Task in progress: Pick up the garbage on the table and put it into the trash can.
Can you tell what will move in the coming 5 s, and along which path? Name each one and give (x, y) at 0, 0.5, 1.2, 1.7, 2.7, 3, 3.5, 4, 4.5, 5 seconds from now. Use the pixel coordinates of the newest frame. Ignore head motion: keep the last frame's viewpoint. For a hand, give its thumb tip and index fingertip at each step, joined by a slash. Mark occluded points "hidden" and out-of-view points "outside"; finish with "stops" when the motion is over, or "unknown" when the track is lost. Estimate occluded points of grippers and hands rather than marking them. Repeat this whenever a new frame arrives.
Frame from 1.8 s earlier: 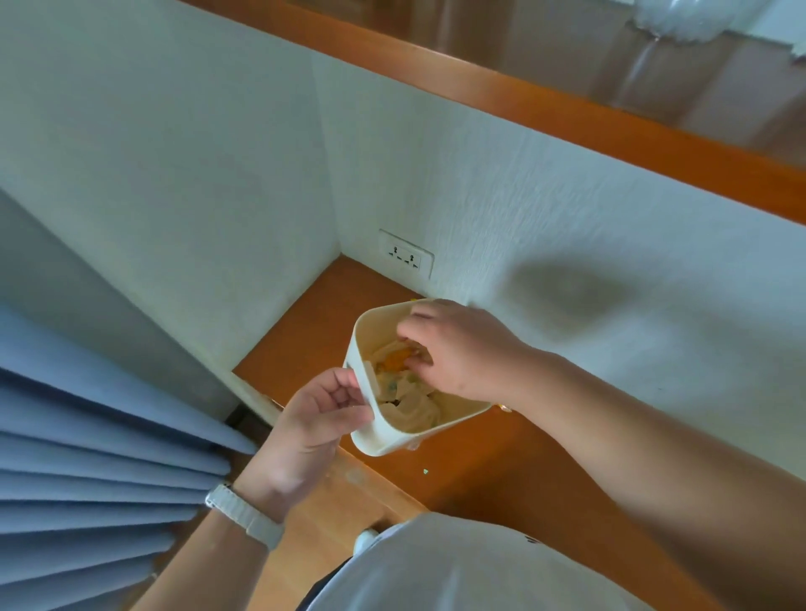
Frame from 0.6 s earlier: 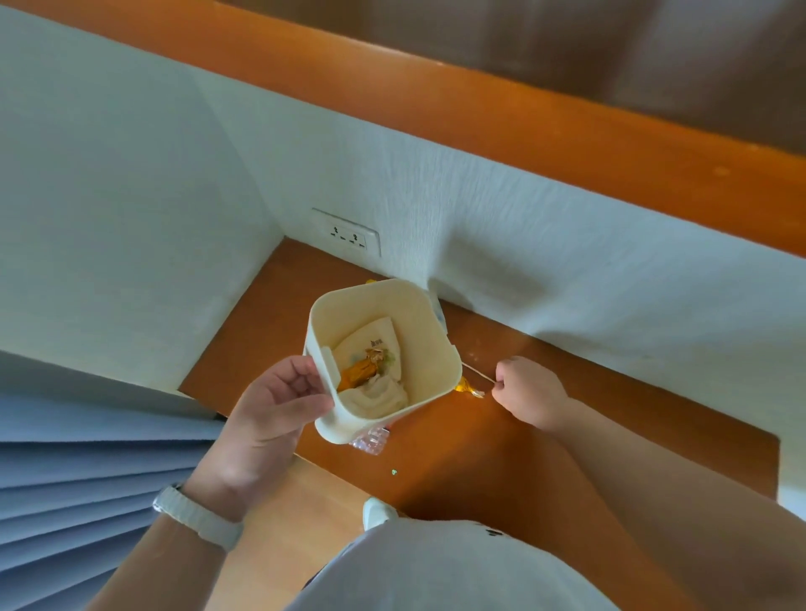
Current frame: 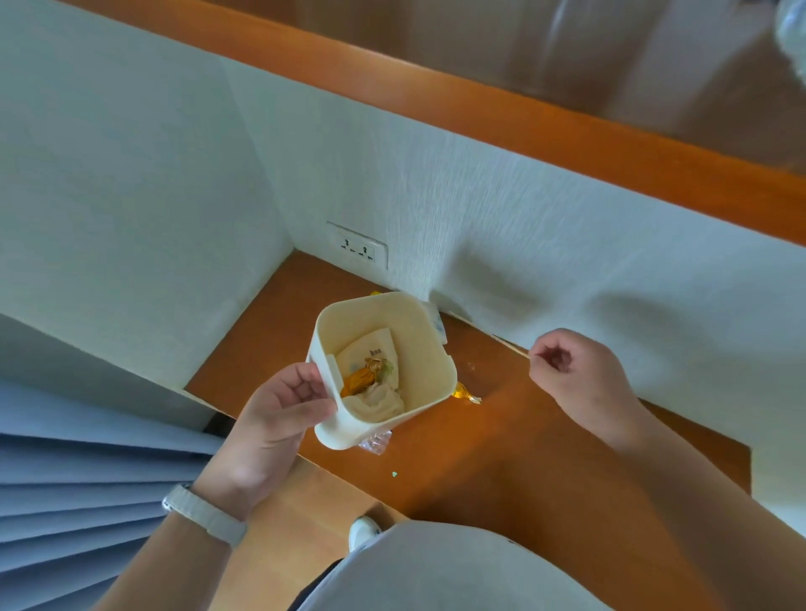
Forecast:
small cream plastic trash can: (382, 367) (347, 377) (358, 396) (350, 395) (378, 387) (371, 398) (332, 424) (328, 414) (340, 419) (350, 437)
thin wooden stick: (510, 346) (422, 354) (386, 349) hidden hidden hidden hidden hidden hidden hidden
orange candy wrapper: (465, 394) (465, 394) (465, 394) (450, 388) (487, 367) (455, 357) (380, 416) (337, 458) (349, 465) (359, 481)
left hand: (340, 403)/(342, 381) (305, 425)/(309, 394) (319, 447)/(321, 418) (310, 444)/(313, 414) (337, 430)/(338, 401) (328, 443)/(330, 411) (293, 469)/(303, 435) (288, 466)/(289, 437) (317, 469)/(301, 449) (314, 491)/(305, 466)
right hand: (533, 364)/(528, 363) (450, 347)/(444, 345) (393, 313)/(387, 308) (464, 384)/(463, 380) (497, 375)/(500, 368) (461, 364)/(464, 362) (375, 428)/(382, 423) (449, 385)/(448, 379) (434, 402)/(429, 379) (434, 373)/(436, 378)

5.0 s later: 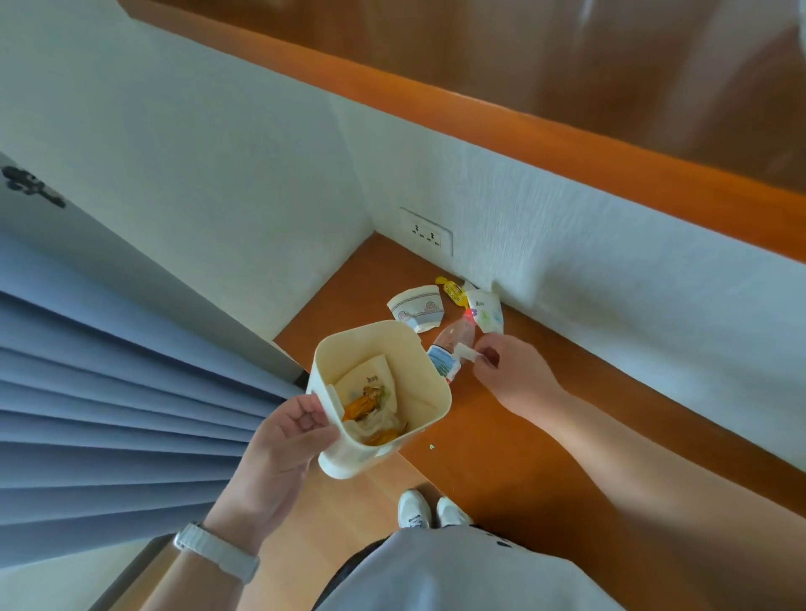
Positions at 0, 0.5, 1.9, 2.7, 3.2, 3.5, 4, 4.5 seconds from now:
small cream plastic trash can: (378, 396) (359, 392) (315, 329) (323, 342) (312, 338) (290, 334) (290, 338) (283, 333)
orange candy wrapper: (384, 436) (374, 430) (312, 361) (321, 376) (309, 366) (294, 363) hidden hidden
white paper scrap: (467, 354) (354, 371) (295, 316) (308, 332) (286, 325) hidden hidden hidden
crushed paper cup with green print: (486, 310) (486, 310) (486, 310) (475, 290) (336, 282) (287, 325) (286, 343) (278, 338)
left hand: (339, 431)/(340, 412) (329, 426)/(334, 402) (274, 352)/(291, 348) (282, 371)/(292, 356) (272, 361)/(285, 351) (258, 363)/(270, 348) (246, 370)/(261, 357) (244, 364)/(256, 355)
right hand: (475, 357)/(475, 362) (379, 369)/(387, 377) (467, 344)/(484, 311) (479, 295)/(488, 287) (337, 280)/(343, 272) (277, 313)/(295, 310) (315, 293)/(318, 281) (408, 373)/(406, 356)

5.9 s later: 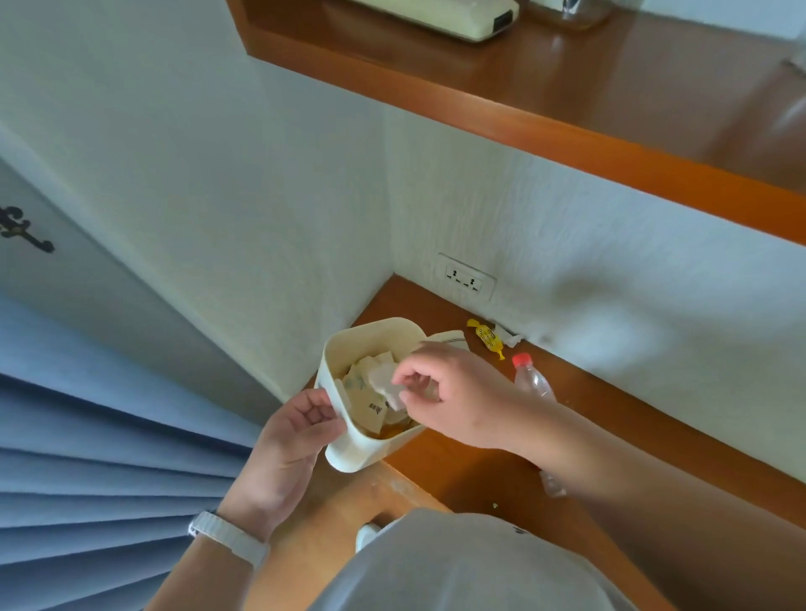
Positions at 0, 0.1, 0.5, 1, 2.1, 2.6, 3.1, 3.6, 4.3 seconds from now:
small cream plastic trash can: (373, 394) (370, 391) (368, 368) (371, 359) (375, 384) (386, 393) (368, 402) (395, 387) (407, 396)
crushed paper cup with green print: (365, 393) (363, 390) (352, 371) (355, 362) (358, 386) (368, 395) (349, 404) (379, 390) (393, 399)
torn white paper piece: (389, 384) (396, 392) (389, 371) (390, 367) (395, 387) (407, 392) hidden hidden hidden
yellow candy wrapper: (487, 338) (487, 338) (487, 338) (477, 328) (482, 348) (428, 353) (386, 415) (415, 400) (427, 407)
small crumpled white paper scrap: (508, 336) (508, 336) hidden hidden hidden hidden hidden (502, 340) (484, 332)
left hand: (353, 430)/(348, 410) (347, 426)/(342, 405) (340, 408)/(331, 391) (340, 401)/(336, 382) (343, 423)/(337, 405) (348, 429)/(348, 406) (323, 437)/(328, 413) (360, 426)/(353, 416) (377, 433)/(370, 421)
right hand: (402, 391)/(395, 383) (404, 387)/(394, 372) (486, 338)/(489, 322) (489, 348)/(478, 327) (495, 354)/(498, 355) (449, 362)/(448, 356) (458, 355)/(457, 349) (502, 360)/(498, 334) (484, 337)/(482, 335)

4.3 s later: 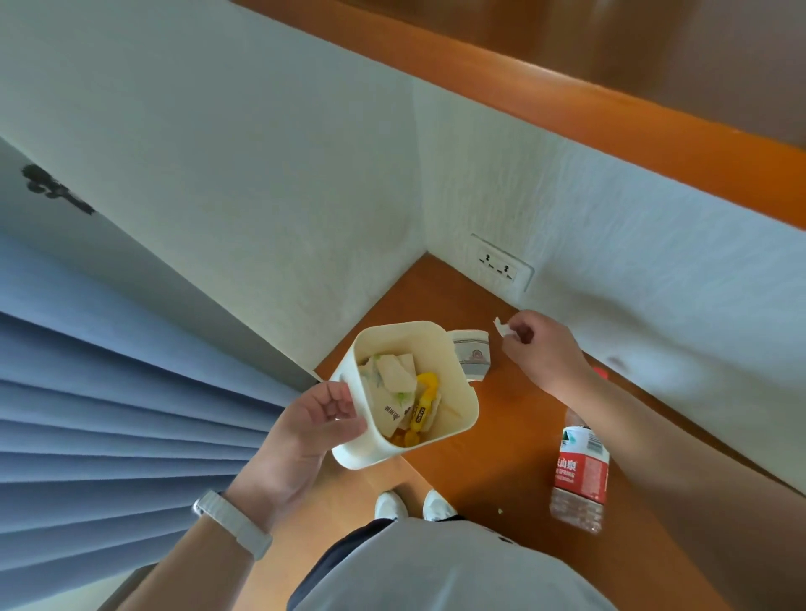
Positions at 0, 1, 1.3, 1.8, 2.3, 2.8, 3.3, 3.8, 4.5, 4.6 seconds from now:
small cream plastic trash can: (404, 392) (387, 397) (359, 401) (358, 413) (379, 400) (388, 395) (383, 395) (429, 396) (502, 401) (501, 399)
crushed paper cup with green print: (388, 393) (371, 397) (344, 402) (344, 414) (363, 401) hidden hidden hidden hidden hidden
yellow candy wrapper: (422, 407) (404, 408) (377, 409) (377, 421) (398, 411) (395, 424) (392, 439) (446, 413) (516, 420) (514, 418)
flattened paper cup with gray band: (471, 354) (471, 354) (471, 354) (462, 363) (475, 348) (381, 397) (359, 389) (414, 397) (489, 399) (488, 397)
left hand: (364, 427)/(363, 412) (348, 428)/(353, 413) (323, 439)/(327, 422) (322, 450)/(324, 434) (332, 434)/(342, 416) (347, 422)/(352, 402) (343, 432)/(348, 409) (386, 425)/(389, 399) (466, 425)/(459, 394) (465, 422)/(456, 391)
right hand: (507, 334)/(505, 331) (452, 338)/(453, 321) (447, 363)/(462, 322) (454, 368)/(477, 337) (479, 332)/(480, 316) (392, 376)/(394, 361) (354, 380)/(346, 363) (461, 362)/(460, 340) (563, 433)/(592, 437) (560, 430)/(585, 433)

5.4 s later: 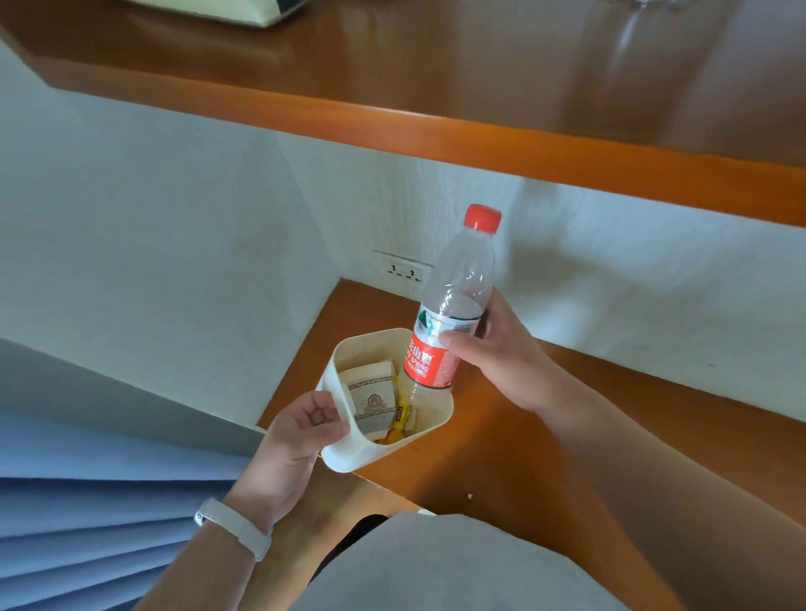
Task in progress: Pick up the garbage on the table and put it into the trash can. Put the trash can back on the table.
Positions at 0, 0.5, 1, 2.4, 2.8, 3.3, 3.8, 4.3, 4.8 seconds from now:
small cream plastic trash can: (385, 398) (357, 400) (372, 391) (360, 403) (359, 387) (366, 358) (334, 317) (324, 286) (329, 274)
yellow candy wrapper: (399, 420) (371, 427) (390, 410) hidden hidden hidden hidden hidden hidden
flattened paper cup with gray band: (370, 398) (344, 400) (354, 392) (335, 397) (332, 387) (341, 362) (314, 323) (310, 293) (317, 285)
plastic bottle with red cap and label: (447, 317) (419, 359) (441, 331) (392, 387) (399, 361) (398, 334) (343, 280) (324, 247) (323, 239)
left hand: (356, 429)/(355, 409) (329, 432)/(329, 416) (344, 427)/(342, 410) (326, 429)/(330, 411) (327, 424)/(328, 404) (327, 363)/(341, 366) (307, 321)/(320, 325) (311, 299)/(320, 305) (327, 293)/(322, 293)
right hand: (433, 341)/(436, 297) (416, 384)/(416, 339) (430, 358)/(441, 305) (417, 350)/(409, 345) (412, 367)/(415, 338) (410, 370)/(417, 355) (366, 317)/(378, 307) (348, 284)/(361, 273) (358, 270)/(375, 266)

